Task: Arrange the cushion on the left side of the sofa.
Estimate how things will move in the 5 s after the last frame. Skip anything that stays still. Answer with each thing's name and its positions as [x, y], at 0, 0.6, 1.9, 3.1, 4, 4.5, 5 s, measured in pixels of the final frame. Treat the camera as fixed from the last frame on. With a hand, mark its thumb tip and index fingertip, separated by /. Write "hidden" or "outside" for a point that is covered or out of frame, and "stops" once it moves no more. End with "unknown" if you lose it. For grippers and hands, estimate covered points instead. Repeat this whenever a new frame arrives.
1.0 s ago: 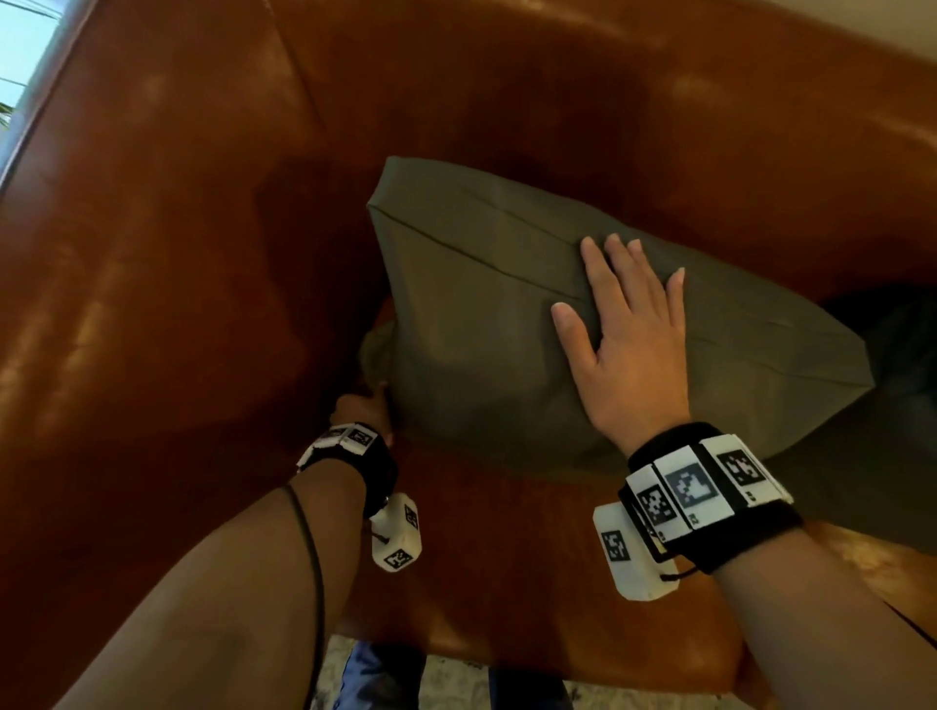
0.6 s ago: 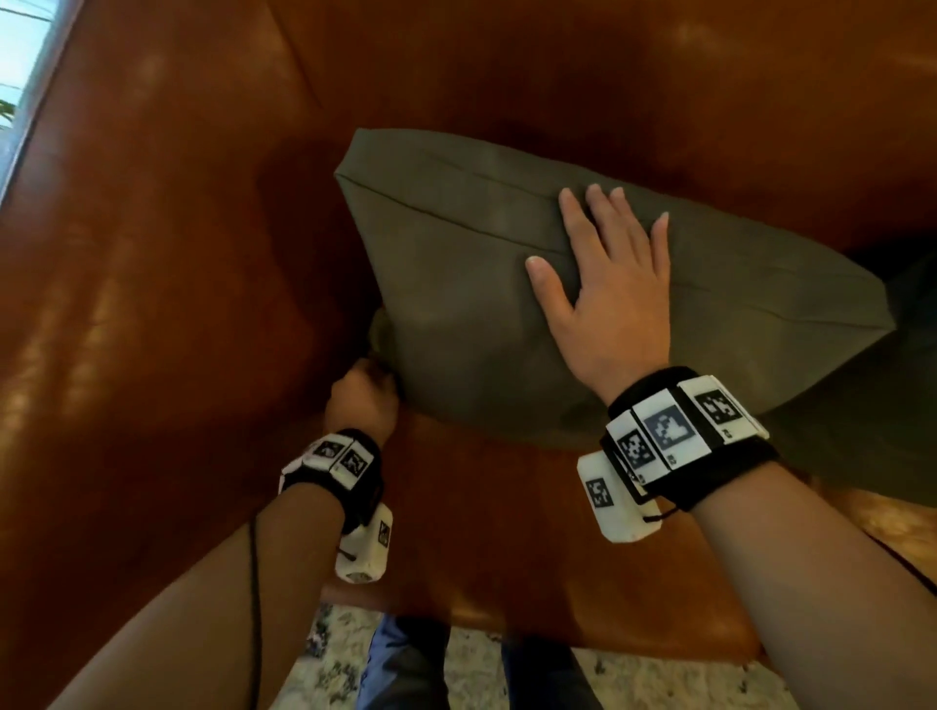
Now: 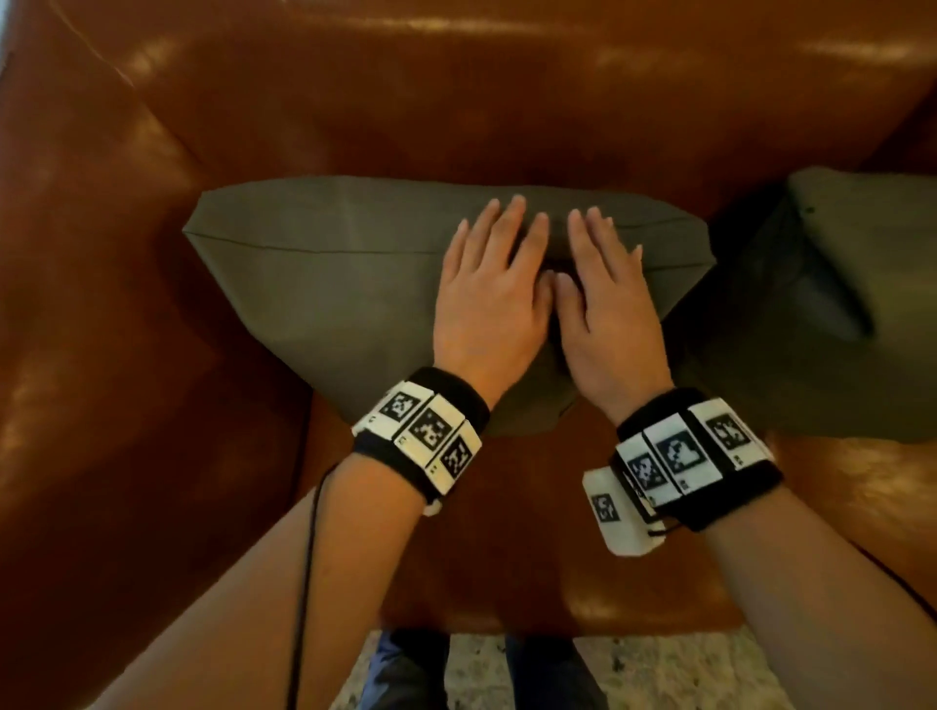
olive green cushion: [447, 300] [456, 287] [448, 289] [443, 293] [421, 299] [426, 292] [441, 291]
left hand: [545, 272]/[539, 225] [541, 260]/[518, 212] [516, 254]/[496, 207] [501, 258]/[486, 208] [252, 276]/[310, 296] [387, 392]/[412, 393] [392, 463]/[397, 472]
right hand: [563, 270]/[572, 215] [643, 299]/[624, 289] [630, 312]/[615, 289] [504, 425]/[546, 404] [544, 309]/[501, 311] [466, 374]/[441, 389] [424, 458]/[417, 473]

